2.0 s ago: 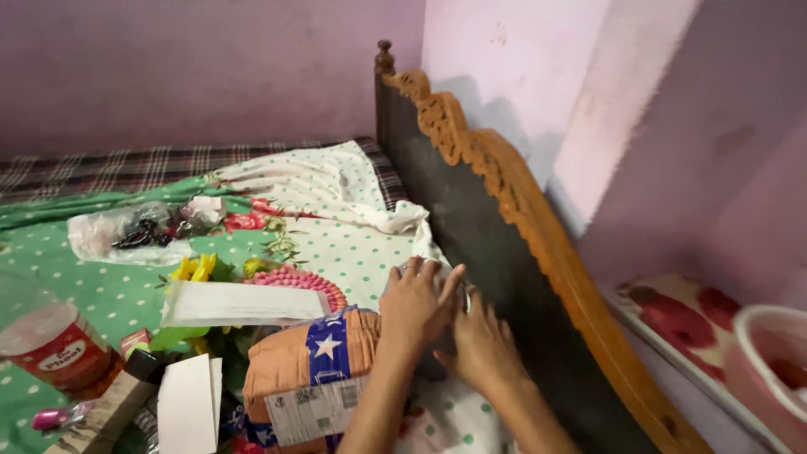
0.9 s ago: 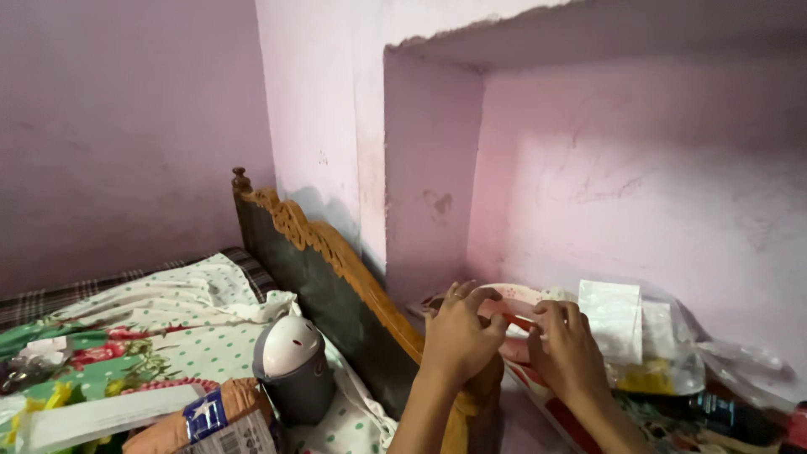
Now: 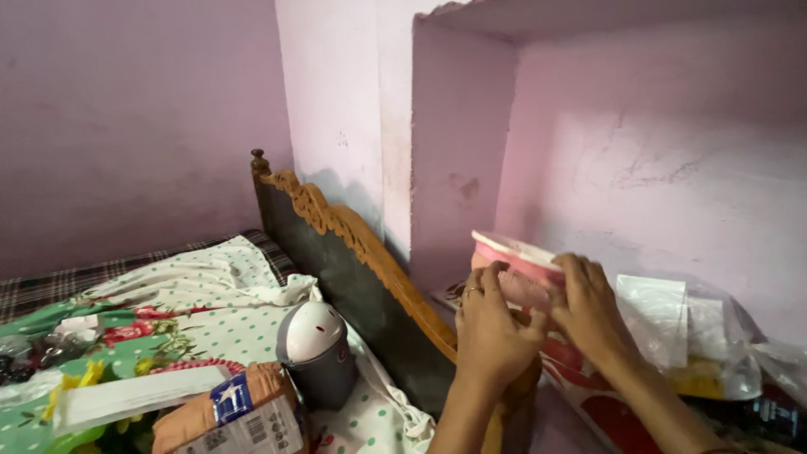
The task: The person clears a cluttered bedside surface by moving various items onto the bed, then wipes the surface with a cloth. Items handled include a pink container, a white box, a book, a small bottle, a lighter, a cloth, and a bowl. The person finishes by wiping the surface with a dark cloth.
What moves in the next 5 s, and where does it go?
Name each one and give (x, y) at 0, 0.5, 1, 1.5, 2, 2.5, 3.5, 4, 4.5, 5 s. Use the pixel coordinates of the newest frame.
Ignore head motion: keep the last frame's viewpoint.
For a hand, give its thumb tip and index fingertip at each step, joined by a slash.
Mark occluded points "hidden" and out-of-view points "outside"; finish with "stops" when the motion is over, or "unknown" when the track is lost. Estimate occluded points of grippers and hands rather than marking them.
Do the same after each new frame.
pink plastic basket: (517, 272) (361, 262) outside outside outside outside outside stops
left hand: (540, 308)/(497, 262) (327, 310)/(334, 296) outside/(134, 433) outside outside outside (382, 338)/(362, 307) (562, 316)/(548, 274) (550, 331)/(559, 317) (546, 332)/(555, 325)
right hand: (554, 287)/(555, 266) (386, 274)/(397, 246) outside/(107, 430) outside outside outside/(166, 453) (446, 327)/(446, 292) (603, 330)/(620, 286) (648, 403)/(714, 313) (664, 398)/(702, 351)

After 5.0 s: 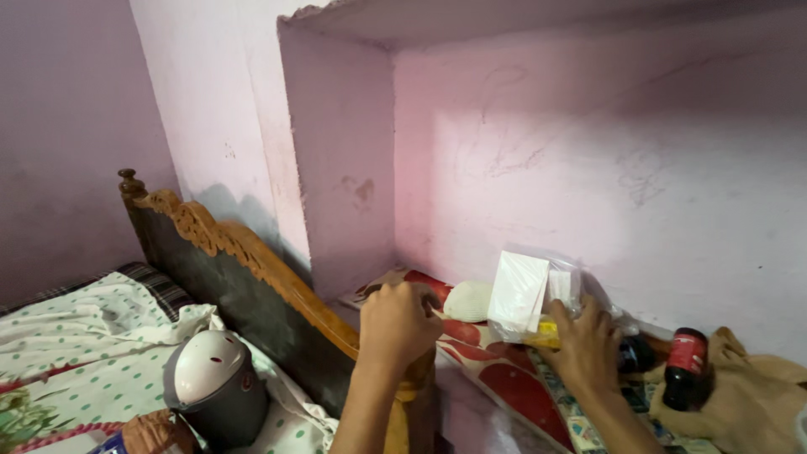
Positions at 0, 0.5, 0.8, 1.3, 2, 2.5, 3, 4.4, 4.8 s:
clear plastic bag with white and yellow packets: (536, 300) (498, 281) (420, 225) (149, 295) outside outside outside hidden hidden
left hand: (424, 313)/(433, 306) (426, 303)/(420, 281) (409, 295)/(369, 262) (119, 335)/(184, 323) outside outside outside (400, 304)/(403, 304) (410, 314)/(406, 313)
right hand: (532, 352)/(554, 307) (477, 328)/(520, 300) (412, 281)/(455, 247) (201, 364)/(228, 299) outside outside outside (425, 310)/(423, 310) (467, 358)/(485, 322)

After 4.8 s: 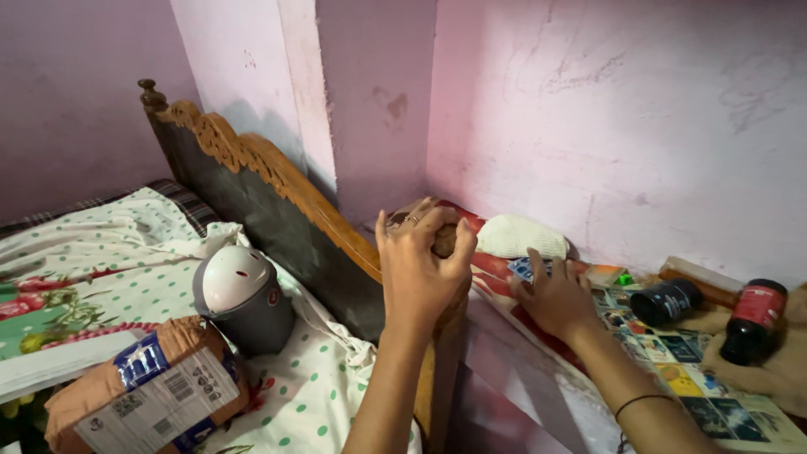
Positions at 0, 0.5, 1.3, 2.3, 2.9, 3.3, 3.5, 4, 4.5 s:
blue blister pack: (527, 269) (538, 252) (313, 266) (276, 386) stops
white knitted cloth: (521, 237) (521, 237) (521, 237) (521, 237) (521, 237) (506, 241) (510, 233) (471, 183) (318, 252)
left hand: (467, 224)/(460, 225) (462, 220)/(454, 230) (286, 280)/(291, 279) (362, 207)/(347, 185) (456, 209)/(457, 209) (457, 206)/(452, 227) (459, 205)/(454, 214) (471, 236)/(454, 188) (327, 267)/(338, 255)
right hand: (511, 282)/(533, 247) (533, 251)/(538, 239) (354, 248)/(381, 239) (424, 247)/(432, 225) (510, 264)/(502, 214) (517, 268)/(534, 232) (529, 247)/(535, 240) (507, 215)/(503, 184) (394, 240)/(386, 219)

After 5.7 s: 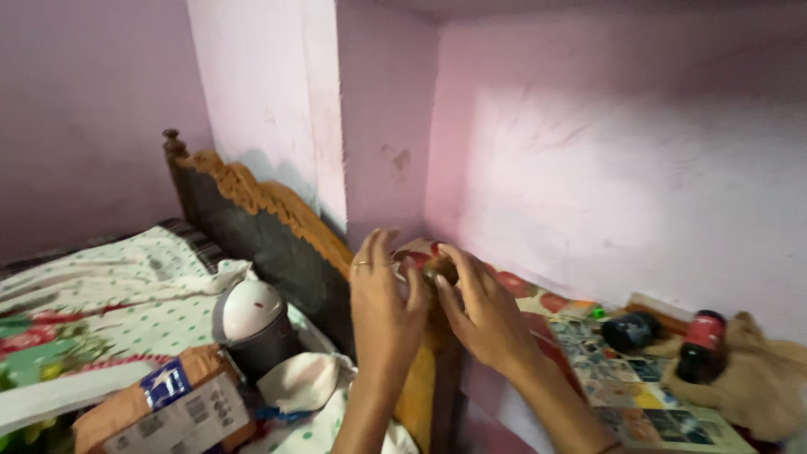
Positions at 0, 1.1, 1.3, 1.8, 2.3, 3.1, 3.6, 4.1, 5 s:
black jar: (629, 330) (629, 330) (640, 337) (607, 328) (552, 318) (268, 400) (270, 431) outside outside
left hand: (409, 266)/(387, 233) (666, 367)/(623, 315) (660, 359)/(623, 317) (625, 333)/(596, 327) (579, 340)/(546, 307) (291, 406)/(275, 387) (304, 429)/(277, 418) (399, 322)/(380, 293) (597, 382)/(586, 364)
right hand: (440, 282)/(443, 246) (668, 382)/(692, 350) (666, 384)/(676, 360) (660, 385)/(676, 355) (592, 370)/(613, 368) (404, 334)/(450, 296) (406, 333)/(449, 300) (426, 341)/(455, 304) (644, 366)/(680, 348)

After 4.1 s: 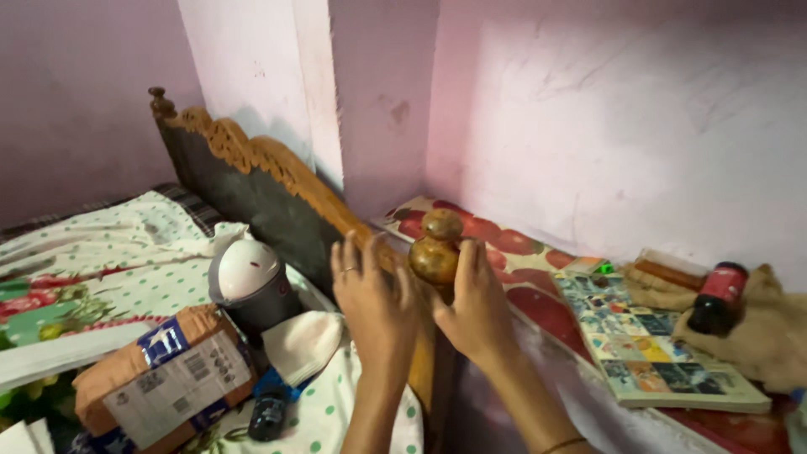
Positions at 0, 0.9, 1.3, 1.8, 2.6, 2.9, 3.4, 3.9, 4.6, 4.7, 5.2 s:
small dark bottle with red label: (718, 298) (718, 298) (721, 294) (658, 295) (557, 301) (465, 296) (332, 300) (309, 339) stops
left hand: (399, 266)/(378, 236) (605, 323)/(594, 306) (597, 318)/(588, 299) (600, 318)/(583, 288) (574, 314)/(545, 275) (495, 294)/(485, 286) (336, 296)/(323, 308) (340, 343)/(311, 342) (469, 283)/(456, 238) (517, 296)/(511, 248) (573, 306)/(561, 295)
right hand: (428, 286)/(458, 247) (654, 306)/(694, 287) (644, 322)/(695, 298) (663, 305)/(691, 293) (600, 327)/(588, 283) (583, 284)/(567, 311) (543, 311)/(566, 300) (547, 311)/(570, 299) (551, 315)/(560, 307) (562, 313)/(570, 321) (639, 284)/(670, 256)

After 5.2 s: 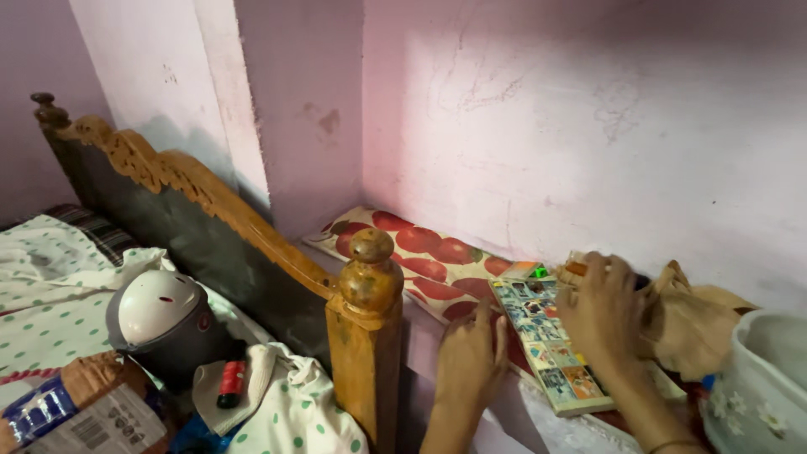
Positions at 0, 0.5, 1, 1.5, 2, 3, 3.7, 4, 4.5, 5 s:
clear bottle of amber liquid with black cap: (583, 265) (596, 267) (586, 265) (525, 304) (496, 289) (252, 331) (250, 402) (258, 405) stops
left hand: (504, 322)/(493, 311) (489, 303)/(481, 304) (486, 304)/(479, 300) (531, 334)/(468, 274) (511, 307)/(479, 306) (278, 327)/(269, 355) (283, 385)/(236, 396) (304, 311)/(279, 316) (473, 314)/(462, 285) (506, 329)/(492, 302)
right hand: (566, 292)/(591, 263) (578, 295)/(636, 271) (596, 276)/(622, 273) (540, 294)/(542, 287) (519, 333)/(521, 295) (474, 315)/(504, 320) (479, 318)/(509, 323) (485, 319)/(508, 320) (503, 304)/(510, 305) (529, 296)/(538, 289)

